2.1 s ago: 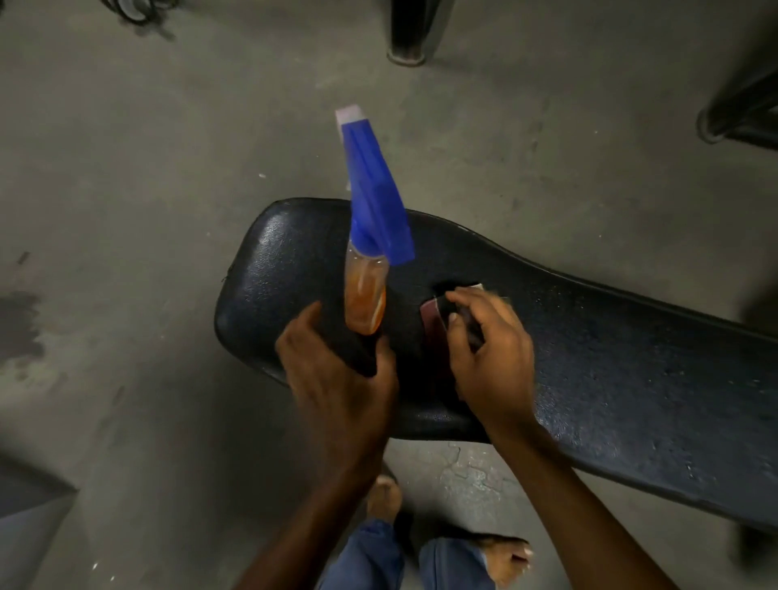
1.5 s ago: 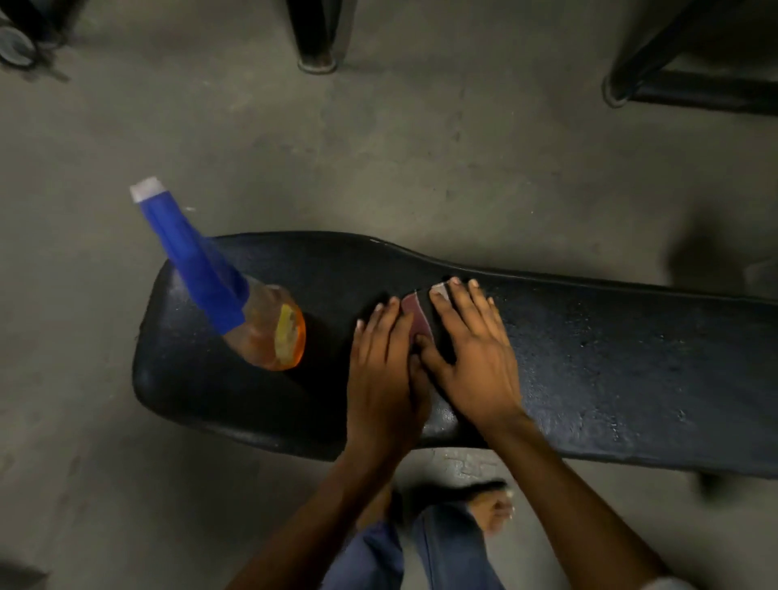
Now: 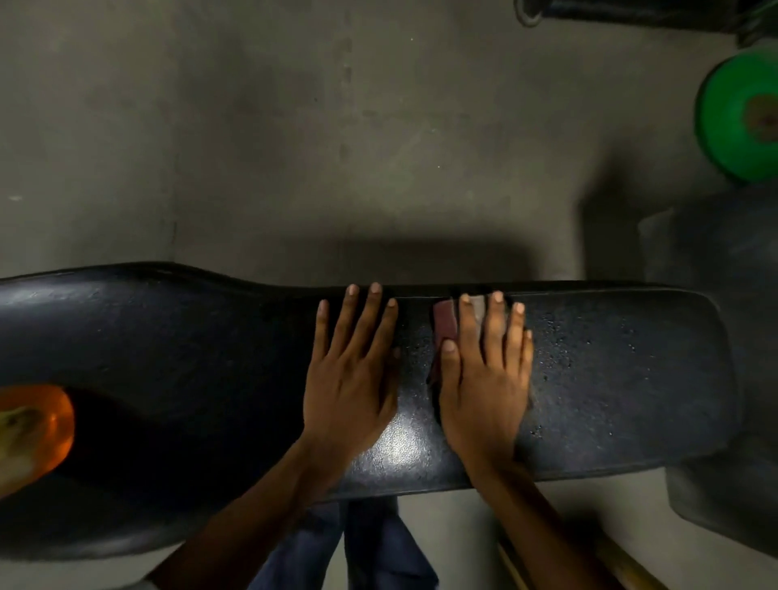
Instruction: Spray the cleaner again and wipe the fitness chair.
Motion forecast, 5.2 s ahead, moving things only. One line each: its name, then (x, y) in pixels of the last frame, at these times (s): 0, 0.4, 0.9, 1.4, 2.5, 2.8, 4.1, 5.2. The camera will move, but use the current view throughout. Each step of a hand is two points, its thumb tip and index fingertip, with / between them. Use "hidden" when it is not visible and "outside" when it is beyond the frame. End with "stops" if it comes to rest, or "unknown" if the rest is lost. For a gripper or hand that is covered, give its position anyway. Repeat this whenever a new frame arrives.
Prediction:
folded striped rag: (472, 335) (551, 323) (611, 318) (676, 318) (712, 389) (692, 394) (501, 454) (311, 465)
left hand: (391, 352)/(386, 301) (465, 336)/(461, 293) (525, 334)/(526, 292) (557, 341)/(565, 297) (616, 348)/(627, 310) (644, 360)/(647, 324) (502, 464)/(495, 400) (286, 446)/(258, 393)
right hand: (456, 339)/(475, 294) (540, 323)/(568, 285) (604, 313)/(635, 279) (667, 312)/(690, 279) (683, 380)/(725, 359) (680, 411)/(702, 377) (589, 410)/(595, 371) (334, 435)/(325, 388)

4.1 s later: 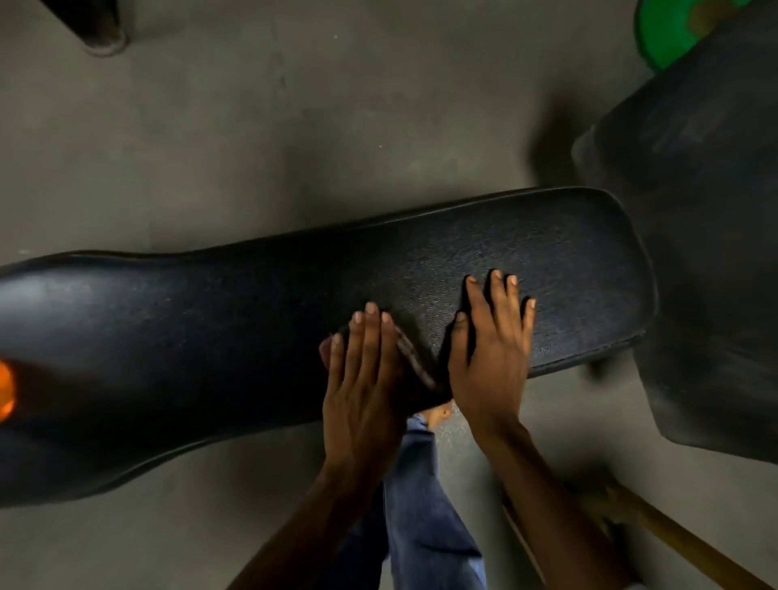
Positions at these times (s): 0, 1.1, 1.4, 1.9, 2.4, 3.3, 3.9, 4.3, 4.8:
folded striped rag: (379, 362) (201, 369) (183, 357) (301, 360) (402, 311) (430, 289) (488, 281) (541, 269) (308, 301)
left hand: (408, 384)/(379, 319) (176, 380)/(144, 336) (148, 383)/(115, 340) (204, 345)/(186, 305) (290, 320)/(267, 278) (384, 287)/(356, 251) (418, 284)/(399, 246) (414, 281)/(396, 246) (250, 343)/(215, 308)
right hand: (468, 311)/(477, 276) (212, 362)/(201, 323) (170, 352)/(161, 301) (292, 354)/(310, 305) (399, 303)/(423, 256) (416, 273)/(429, 235) (479, 269)/(495, 229) (540, 259)/(578, 229) (299, 296)/(313, 250)

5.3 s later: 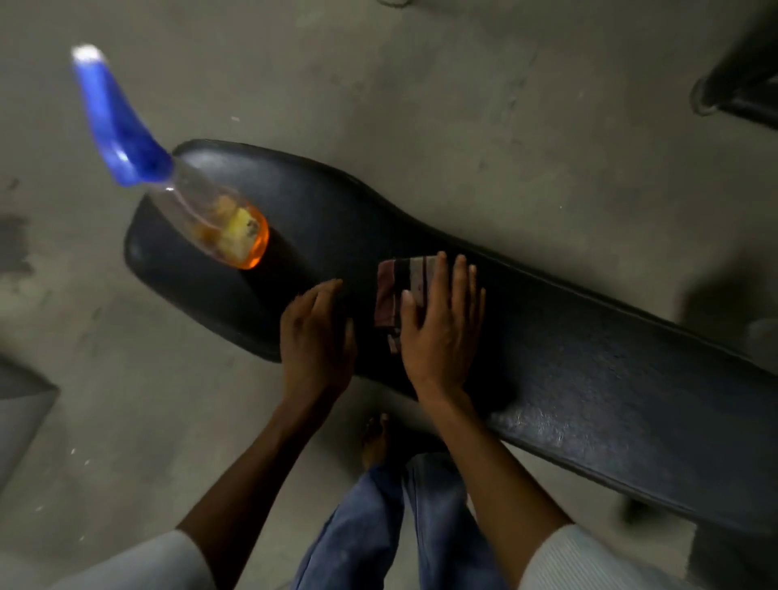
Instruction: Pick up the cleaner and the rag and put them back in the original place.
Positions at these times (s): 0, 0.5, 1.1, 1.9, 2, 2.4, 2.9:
spray bottle with blue nozzle: (180, 192) (229, 205) (345, 223) (669, 412) (727, 489) outside outside
folded striped rag: (411, 299) (404, 302) (473, 295) outside outside outside outside
left hand: (343, 315)/(340, 288) (259, 226)/(159, 219) (322, 241)/(319, 243) outside outside outside outside
right hand: (414, 290)/(449, 260) (405, 302)/(422, 286) (479, 294)/(494, 268) outside outside outside outside

